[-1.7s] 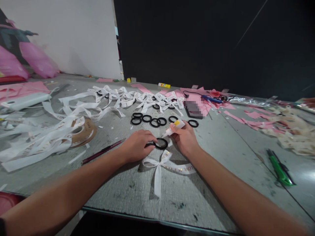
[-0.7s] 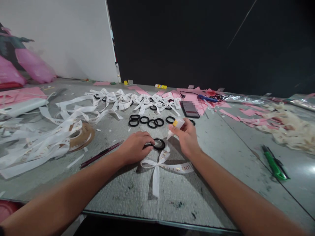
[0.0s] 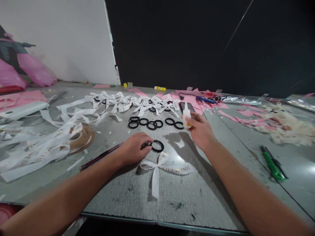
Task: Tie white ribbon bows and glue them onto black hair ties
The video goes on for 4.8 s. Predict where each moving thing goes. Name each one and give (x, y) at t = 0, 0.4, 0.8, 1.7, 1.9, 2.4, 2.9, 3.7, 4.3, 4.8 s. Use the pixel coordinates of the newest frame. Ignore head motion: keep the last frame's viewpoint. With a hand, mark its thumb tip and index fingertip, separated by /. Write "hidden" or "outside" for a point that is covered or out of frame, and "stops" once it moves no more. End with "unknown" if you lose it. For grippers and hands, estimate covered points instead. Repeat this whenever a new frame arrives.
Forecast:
small white glue bottle with yellow label: (187, 118) (175, 126) stops
black hair tie: (157, 146) (157, 146) (152, 138) (161, 132) (159, 133) (157, 136) (154, 136) stops
white ribbon bow with gold lettering: (157, 167) (157, 167) (157, 167) (159, 172) (156, 171) (158, 151) (159, 140) (158, 143) (157, 144) (155, 142)
left hand: (151, 147)/(153, 145) (154, 143)/(151, 143) (146, 136)/(145, 140) (161, 174)/(159, 172) (157, 183)/(156, 170) (156, 150)/(156, 152) (151, 139)/(148, 140) (152, 141)/(147, 141) (152, 142)/(149, 143) (152, 143)/(152, 135)
right hand: (185, 118)/(188, 116) (170, 132)/(176, 124) (166, 133)/(169, 139) (163, 133)/(165, 138) (163, 132)/(164, 138) (162, 134)/(164, 141) (164, 140)/(160, 141) (164, 143)/(157, 141) (158, 148)/(156, 137) (158, 143)/(157, 140)

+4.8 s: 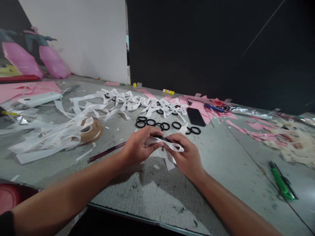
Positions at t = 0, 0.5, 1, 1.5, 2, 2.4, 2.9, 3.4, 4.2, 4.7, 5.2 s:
white ribbon bow with gold lettering: (164, 144) (165, 143) (166, 143) (166, 144) (165, 144) (169, 140) (171, 133) (168, 135) (169, 134) (176, 130) (168, 138)
left hand: (162, 143)/(162, 135) (163, 142)/(161, 134) (162, 144)/(163, 138) (163, 145)/(165, 139) (163, 146)/(165, 140) (165, 145)/(161, 129) (166, 139)/(165, 145) (171, 150)/(166, 151) (168, 146)/(161, 153) (163, 158)/(165, 152) (166, 144)/(167, 138)
right hand: (166, 145)/(166, 142) (166, 143)/(167, 140) (166, 144)/(167, 141) (166, 145)/(166, 142) (166, 145)/(166, 143) (170, 141)/(170, 140) (171, 134)/(168, 137) (167, 136)/(164, 139) (171, 133)/(168, 138) (177, 131)/(174, 133) (169, 138)/(168, 140)

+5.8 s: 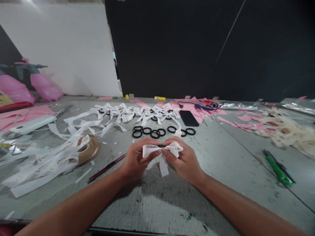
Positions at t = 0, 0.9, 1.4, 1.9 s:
white ribbon bow with gold lettering: (162, 149) (161, 150) (160, 150) (164, 142)

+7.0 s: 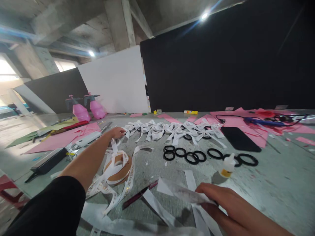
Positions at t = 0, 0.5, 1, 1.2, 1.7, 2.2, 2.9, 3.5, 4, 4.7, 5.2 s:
long white ribbon strip: (182, 192) (182, 148) (191, 155) (193, 141) (219, 135) (220, 152) (234, 156) (270, 162) (280, 150) (174, 168) (150, 145)
loose white ribbon strip: hidden (138, 223) (145, 206) (141, 182) (111, 155) (109, 157) (109, 157) hidden hidden hidden hidden
right hand: (204, 199)/(197, 209) (185, 157)/(192, 164) (190, 158)/(204, 164) (199, 151)/(214, 157) (223, 143)/(217, 130) (218, 159)/(219, 157) (290, 121)/(278, 108) unknown

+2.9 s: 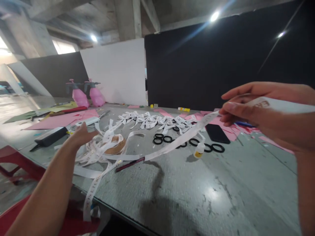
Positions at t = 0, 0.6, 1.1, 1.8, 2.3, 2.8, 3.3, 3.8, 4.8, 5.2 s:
long white ribbon strip: (194, 130) (213, 133) (224, 129) (157, 139) (142, 122) (135, 124) (135, 130) (145, 135) (136, 138) (129, 138)
left hand: (103, 128)/(97, 127) (183, 162)/(181, 154) (164, 148)/(164, 156) (156, 136)/(163, 140) (141, 122)/(143, 123) (134, 118)/(137, 116) (140, 122)/(136, 116) (158, 151)/(159, 158) (157, 142)/(160, 152) (153, 144)/(155, 160)
right hand: (221, 106)/(222, 100) (255, 86)/(246, 88) unknown

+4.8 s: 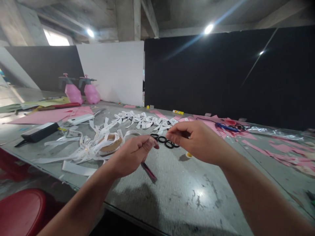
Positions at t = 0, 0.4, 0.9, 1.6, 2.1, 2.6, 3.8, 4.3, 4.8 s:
dark red pen-shaped craft tool: (148, 171) (148, 171) (140, 162) (140, 153) (138, 153) (137, 153) (130, 158) stops
long white ribbon strip: (135, 136) (129, 136) (122, 135) (130, 150) (129, 148) (127, 147) (120, 155) (124, 153) (125, 150)
left hand: (155, 140)/(158, 150) (151, 142)/(152, 157) (128, 139)/(129, 149) (131, 145)/(135, 158) (130, 142)/(131, 160) (131, 140)/(131, 150) (122, 146)/(126, 144) (125, 145)/(128, 145) (124, 142)/(127, 146)
right hand: (166, 135)/(168, 142) (169, 128)/(172, 136) (145, 171)/(146, 161) (154, 164)/(152, 163) (156, 163)/(155, 168) (157, 162)/(154, 170) (155, 166)/(154, 177) (155, 165)/(156, 173) (155, 164)/(156, 171)

